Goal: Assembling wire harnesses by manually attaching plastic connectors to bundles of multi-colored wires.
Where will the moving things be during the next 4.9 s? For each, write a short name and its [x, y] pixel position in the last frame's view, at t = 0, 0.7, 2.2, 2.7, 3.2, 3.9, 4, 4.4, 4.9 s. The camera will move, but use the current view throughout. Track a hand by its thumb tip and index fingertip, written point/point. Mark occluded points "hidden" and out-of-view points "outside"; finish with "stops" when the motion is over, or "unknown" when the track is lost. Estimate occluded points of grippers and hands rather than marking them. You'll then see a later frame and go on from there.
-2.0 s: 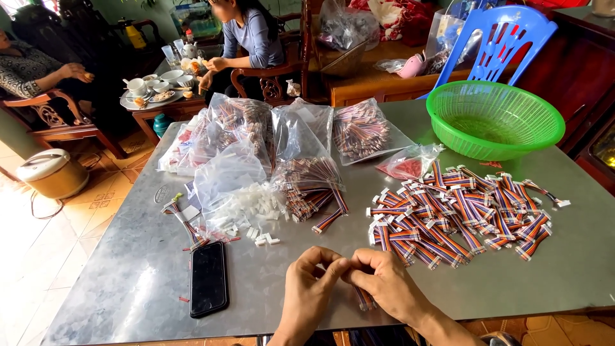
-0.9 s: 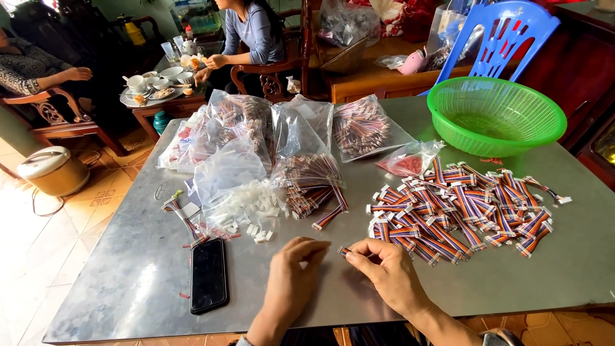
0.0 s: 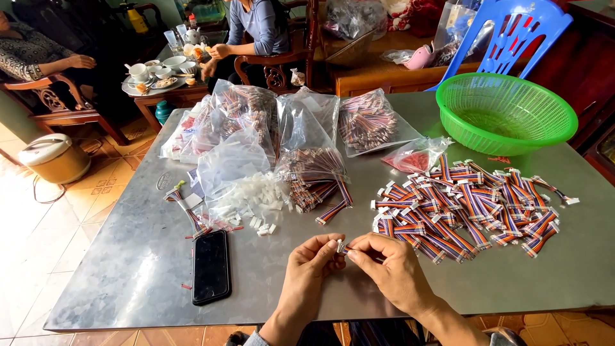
multi-colored wire bundle: [357, 253] [362, 253] [361, 256] [359, 257] [354, 256] [363, 257] [364, 258] [365, 260] [393, 240]
white plastic connector: [340, 247] [344, 249] [346, 254] [346, 254] [341, 250] hidden hidden hidden [364, 233]
left hand: [335, 242]/[343, 239] [339, 245]/[348, 242] [341, 255]/[350, 249] [341, 255]/[349, 248] [339, 244]/[342, 256] [340, 244]/[336, 262] [341, 243]/[339, 260] [340, 245]/[337, 264] [336, 228]/[333, 210]
right hand: [351, 252]/[350, 261] [352, 253]/[359, 268] [353, 256]/[353, 265] [353, 261]/[359, 272] [343, 261]/[346, 260] [342, 261]/[345, 265] [345, 260]/[350, 270] [342, 260]/[352, 275] [368, 237]/[380, 247]

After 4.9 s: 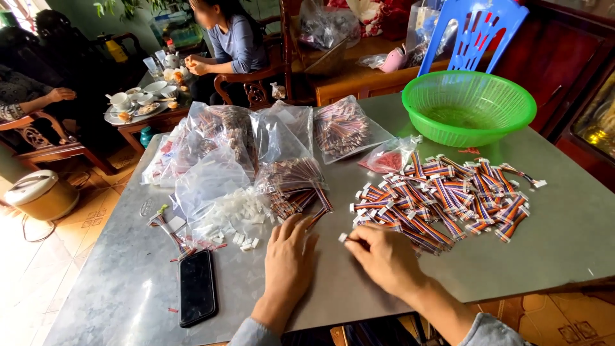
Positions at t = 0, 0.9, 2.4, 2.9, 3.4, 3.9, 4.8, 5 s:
multi-colored wire bundle: [316, 216] [330, 247] [336, 279] [335, 282] [343, 286] [335, 260] [340, 254] [341, 256]
left hand: [315, 236]/[311, 218] [332, 265]/[319, 243] [328, 257]/[326, 262] [328, 257]/[327, 260] [331, 261]/[325, 267] [288, 251]/[276, 243] [323, 257]/[320, 254] [327, 260]/[319, 254]
right hand: [346, 241]/[358, 250] [325, 261]/[328, 263] [325, 267]/[327, 276] [321, 268]/[323, 278] [327, 273]/[336, 284] [328, 260]/[327, 268] stops

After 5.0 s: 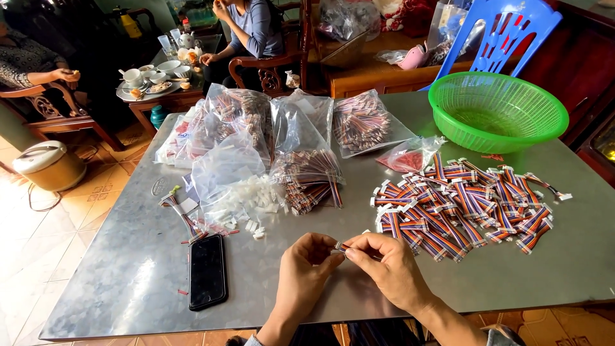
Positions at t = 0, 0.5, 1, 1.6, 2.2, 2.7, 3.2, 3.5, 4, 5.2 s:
left hand: [343, 255]/[335, 248] [333, 246]/[338, 238] [338, 248]/[339, 256] [340, 246]/[343, 249] [334, 248]/[339, 235] [330, 243]/[335, 236] [332, 245]/[338, 238] [333, 246]/[340, 240] [336, 251]/[344, 243] [335, 255]/[345, 249]
right hand: [348, 251]/[346, 260] [352, 248]/[348, 256] [348, 251]/[350, 257] [351, 248]/[347, 256] [352, 247]/[350, 257] [348, 252]/[345, 261] [347, 254]/[347, 264] [347, 253]/[348, 263] [351, 254]/[360, 272] [350, 259]/[359, 267]

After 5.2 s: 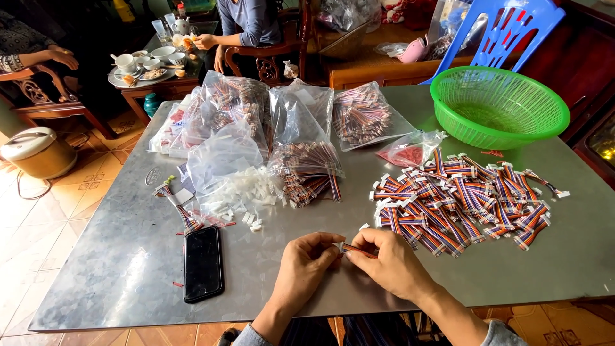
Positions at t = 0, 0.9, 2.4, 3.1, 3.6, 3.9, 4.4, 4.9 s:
multi-colored wire bundle: [365, 228] [365, 228] [365, 228] [365, 228] [365, 228] [365, 228] [418, 206] [403, 229]
multi-colored wire bundle: [358, 250] [356, 249] [350, 252] [457, 252] stops
multi-colored wire bundle: [334, 185] [334, 185] [334, 185] [334, 185] [345, 229] [330, 234] [324, 237] [350, 247]
white plastic connector: [364, 227] [364, 227] [364, 227] [364, 227] [364, 227] [364, 227] [392, 208] [387, 212]
white plastic connector: [340, 247] [342, 247] hidden [431, 240] stops
left hand: [335, 248]/[345, 242] [335, 246]/[345, 241] [337, 238]/[331, 258] [336, 234]/[336, 230] [335, 239]/[326, 206] [327, 255]/[328, 249] [326, 255]/[328, 253] [355, 268]/[354, 276]
right hand: [350, 253]/[359, 261] [347, 248]/[350, 256] [341, 247]/[346, 262] [338, 199]/[356, 195] [358, 221]/[355, 229] [355, 247]/[357, 223] [424, 220]/[428, 212] [344, 263]/[338, 260]

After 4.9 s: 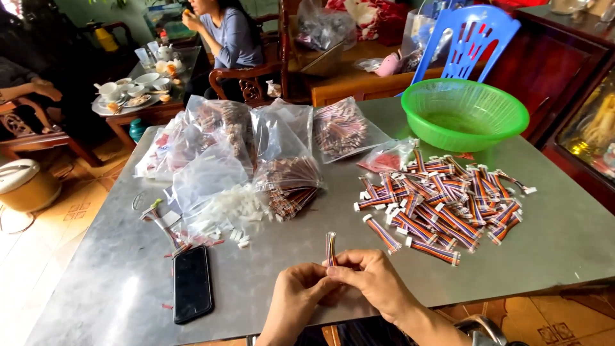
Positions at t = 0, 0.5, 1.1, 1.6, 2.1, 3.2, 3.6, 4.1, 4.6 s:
multi-colored wire bundle: [332, 255] [336, 268] [333, 286] [335, 290] [343, 295] [338, 259] [345, 255] [337, 260] [337, 261]
left hand: [339, 275]/[339, 283] [341, 286]/[338, 294] [332, 267]/[327, 272] [331, 269]/[327, 275] [335, 267]/[332, 274] [250, 247]/[245, 248] [321, 260]/[320, 247] [314, 253]/[318, 250] [317, 255]/[320, 250]
right hand: [327, 271]/[323, 268] [329, 269]/[334, 279] [326, 276]/[329, 285] [325, 278]/[330, 288] [327, 279]/[330, 290] [334, 259]/[333, 269] [338, 254]/[339, 265] [331, 260]/[332, 269] [331, 260]/[333, 269]

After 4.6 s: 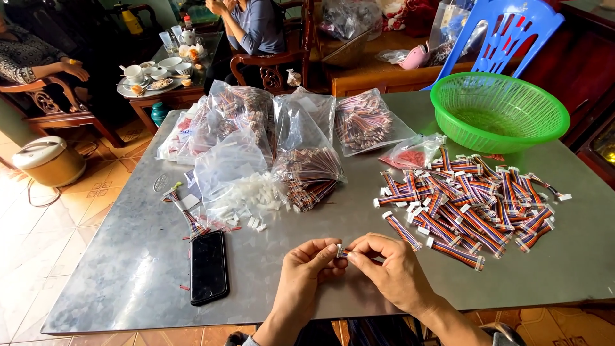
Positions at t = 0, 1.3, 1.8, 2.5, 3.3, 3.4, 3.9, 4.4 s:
multi-colored wire bundle: [357, 256] [357, 260] [358, 259] [354, 260] [353, 261] [375, 245] hidden hidden
white plastic connector: [338, 251] [346, 259] [345, 258] [345, 253] [360, 242] [362, 241] hidden hidden
left hand: [336, 248]/[339, 243] [342, 259]/[347, 254] [340, 258]/[346, 252] [342, 250]/[340, 267] [340, 247]/[339, 266] [345, 243]/[339, 235] [324, 204]/[325, 206] [320, 250]/[319, 248]
right hand: [351, 255]/[352, 264] [350, 258]/[357, 269] [349, 262]/[352, 271] [347, 257]/[348, 268] [345, 258]/[352, 272] [365, 247]/[365, 254] [372, 255]/[376, 235] [368, 255]/[373, 236]

